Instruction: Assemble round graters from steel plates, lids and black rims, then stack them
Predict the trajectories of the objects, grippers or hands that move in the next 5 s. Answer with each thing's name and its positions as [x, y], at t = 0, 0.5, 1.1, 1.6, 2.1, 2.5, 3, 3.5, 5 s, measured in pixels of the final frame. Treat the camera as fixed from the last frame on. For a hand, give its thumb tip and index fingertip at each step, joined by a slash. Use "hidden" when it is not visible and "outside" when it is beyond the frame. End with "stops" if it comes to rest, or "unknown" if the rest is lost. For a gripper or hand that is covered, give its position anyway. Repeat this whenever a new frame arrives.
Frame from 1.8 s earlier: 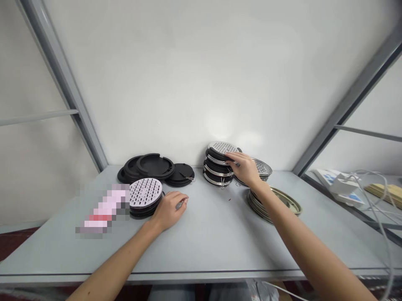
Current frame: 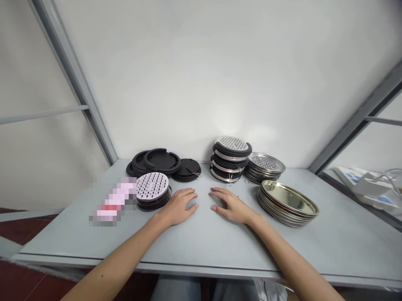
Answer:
round black rimmed base: [162, 160] [162, 160] [162, 160] [162, 160] [162, 160] [162, 160] [161, 160] [154, 153] [205, 201]
left hand: [196, 206]/[199, 197] [196, 205]/[199, 197] [196, 206]/[199, 196] [196, 206]/[198, 196] [198, 207]/[201, 198] [158, 159]/[166, 155] [152, 168]/[152, 164] [146, 160]/[147, 158] [205, 224]/[210, 203]

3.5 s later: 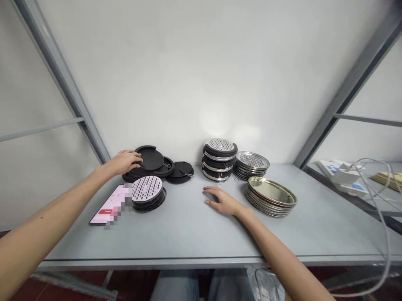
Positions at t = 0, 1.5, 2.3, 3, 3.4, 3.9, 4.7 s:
round black rimmed base: [148, 158] [197, 200] [194, 198] [189, 199] [188, 200] [186, 200] [183, 200]
gold-tinted steel plate: [272, 191] [272, 191] [272, 191] [272, 191] [272, 191] [266, 188] [234, 174]
left hand: [141, 165]/[142, 163] [197, 221]/[201, 201] [198, 216]/[200, 200] [195, 211]/[197, 199] stops
right hand: [206, 202]/[202, 193] [211, 196]/[204, 190] [211, 195]/[207, 191] [211, 201]/[202, 194] [231, 178]/[227, 173] [247, 178]/[253, 181] [250, 175]/[250, 177]

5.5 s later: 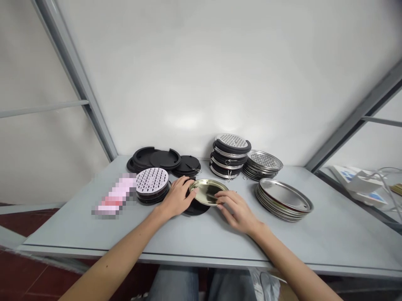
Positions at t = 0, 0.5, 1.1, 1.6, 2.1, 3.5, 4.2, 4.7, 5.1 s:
perforated steel lid: [152, 180] [152, 180] [152, 180] [152, 180] [152, 180] [212, 180] [209, 179] [207, 188] [207, 191]
left hand: [196, 189]/[196, 182] [195, 194]/[195, 186] [196, 194]/[197, 186] [196, 193]/[194, 184] [181, 177]/[180, 166] [210, 198]/[213, 169] [205, 194]/[203, 165] [201, 191]/[201, 175] [198, 186]/[200, 179]
right hand: [220, 207]/[216, 205] [220, 200]/[217, 195] [225, 196]/[219, 191] [222, 198]/[217, 187] [222, 198]/[218, 189] [232, 187]/[222, 187] [220, 173]/[218, 175] [218, 178]/[214, 179] [218, 182]/[214, 183]

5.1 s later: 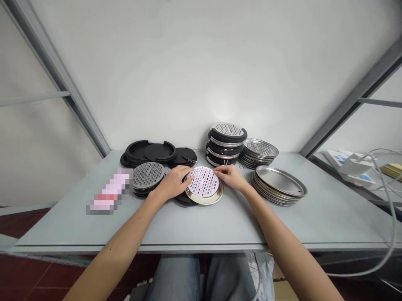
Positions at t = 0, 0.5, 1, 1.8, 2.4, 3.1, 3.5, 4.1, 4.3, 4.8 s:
perforated steel lid: [203, 181] [202, 184] [202, 186] [201, 183] [207, 162] [201, 167] [200, 172] [201, 172] [204, 172] [205, 177]
left hand: [193, 177]/[196, 170] [192, 176]/[195, 172] [193, 182]/[193, 174] [200, 194]/[198, 171] [189, 165]/[195, 165] [190, 168]/[191, 173] [189, 167]/[190, 173] [192, 172]/[195, 172] [194, 174]/[197, 172] [198, 186]/[199, 181]
right hand: [214, 172]/[211, 174] [214, 174]/[211, 173] [213, 175]/[209, 175] [215, 174]/[207, 170] [219, 166]/[219, 167] [216, 166]/[214, 169] [214, 172]/[213, 174] [216, 171]/[217, 170] stops

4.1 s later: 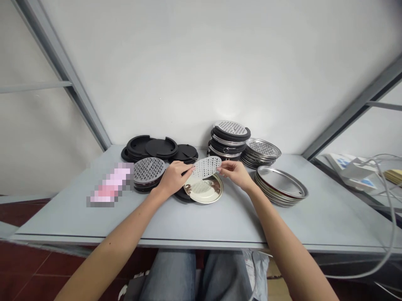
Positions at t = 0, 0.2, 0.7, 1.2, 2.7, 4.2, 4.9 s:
perforated steel lid: [204, 169] [206, 169] [207, 174] [208, 176] [203, 180] [202, 186] [203, 188]
left hand: [194, 169]/[196, 169] [195, 171]/[198, 170] [199, 183]/[200, 178] [199, 187]/[200, 180] [200, 191]/[194, 155] [200, 200]/[202, 171] [200, 211]/[203, 174]
right hand: [218, 169]/[218, 168] [218, 170]/[218, 169] [219, 170]/[217, 168] [220, 165]/[216, 165] [214, 171]/[213, 166] [214, 178]/[206, 171] [215, 181]/[207, 177]

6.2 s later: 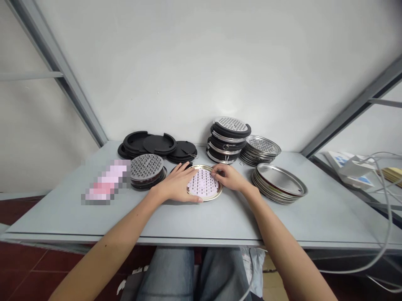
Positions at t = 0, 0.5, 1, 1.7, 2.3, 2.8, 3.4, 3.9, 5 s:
right hand: [213, 175]/[212, 176] [212, 172]/[207, 169] [204, 178]/[202, 166] [203, 179]/[200, 167] [203, 178]/[200, 168] [205, 175]/[199, 169] [206, 172]/[198, 169] [206, 170]/[199, 168] [205, 168]/[200, 171]

